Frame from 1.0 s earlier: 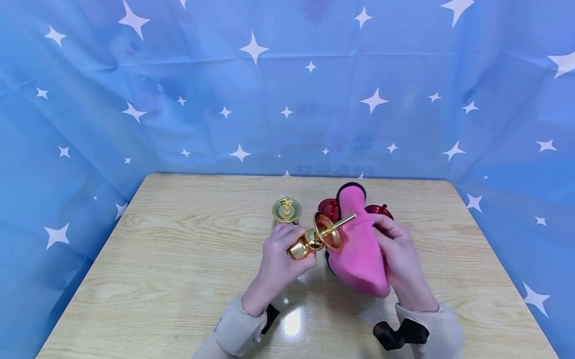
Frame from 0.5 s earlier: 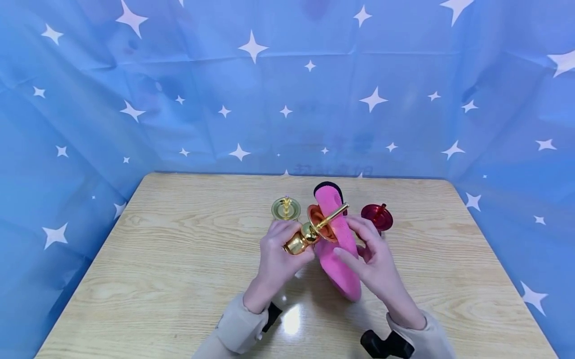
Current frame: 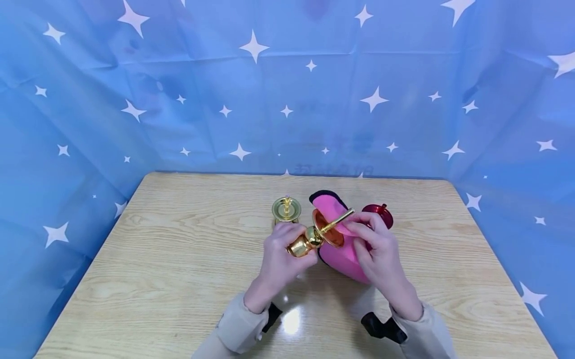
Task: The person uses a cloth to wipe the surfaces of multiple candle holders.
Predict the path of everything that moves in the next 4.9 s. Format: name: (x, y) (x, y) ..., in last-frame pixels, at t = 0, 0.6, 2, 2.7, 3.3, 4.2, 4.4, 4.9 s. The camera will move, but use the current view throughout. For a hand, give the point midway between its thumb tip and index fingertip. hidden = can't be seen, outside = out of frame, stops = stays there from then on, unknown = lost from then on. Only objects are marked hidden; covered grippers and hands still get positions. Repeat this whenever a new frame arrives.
gold candle holder with spike: (314, 235) (314, 233) (320, 250) (318, 231) (310, 216) (321, 209) stops
pink cloth with black trim: (341, 247) (346, 258) (346, 233) (328, 278) (324, 270) (326, 265) stops
left hand: (319, 243) (319, 241) (328, 255) (326, 239) (318, 224) (316, 225) (320, 227) (320, 228)
right hand: (357, 231) (363, 249) (362, 236) (353, 232) (340, 232) (346, 227) stops

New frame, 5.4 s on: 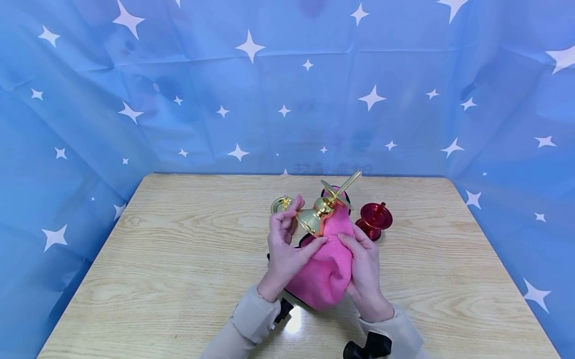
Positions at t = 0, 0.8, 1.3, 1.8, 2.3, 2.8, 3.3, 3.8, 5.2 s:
gold candle holder with spike: (323, 206) (321, 205) (327, 211) (321, 207) (312, 202) (316, 204) (310, 203) (309, 206) (299, 197)
pink cloth with black trim: (327, 263) (325, 261) (325, 256) (325, 253) (317, 253) (319, 254) (312, 251) (320, 256) (313, 265)
left hand: (317, 227) (314, 222) (315, 221) (308, 217) (301, 212) (302, 215) (299, 214) (299, 219) (290, 213)
right hand: (346, 226) (344, 225) (344, 223) (337, 228) (330, 241) (332, 236) (326, 247) (331, 230) (325, 236)

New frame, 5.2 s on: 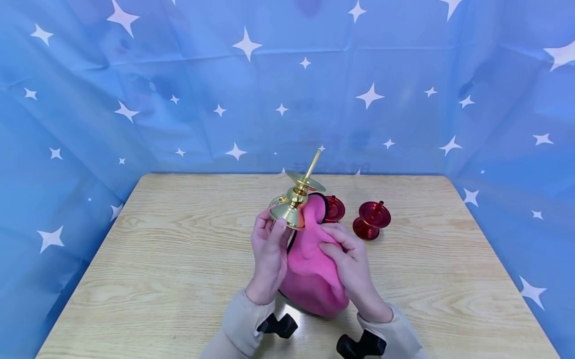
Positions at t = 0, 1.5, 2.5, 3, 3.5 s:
gold candle holder with spike: (297, 196) (288, 213) (227, 208) (229, 210) (234, 214)
pink cloth with black trim: (312, 264) (311, 269) (375, 279) (388, 300) (389, 300)
left hand: (288, 212) (299, 217) (240, 213) (240, 215) (244, 219)
right hand: (323, 236) (328, 233) (402, 251) (425, 271) (429, 282)

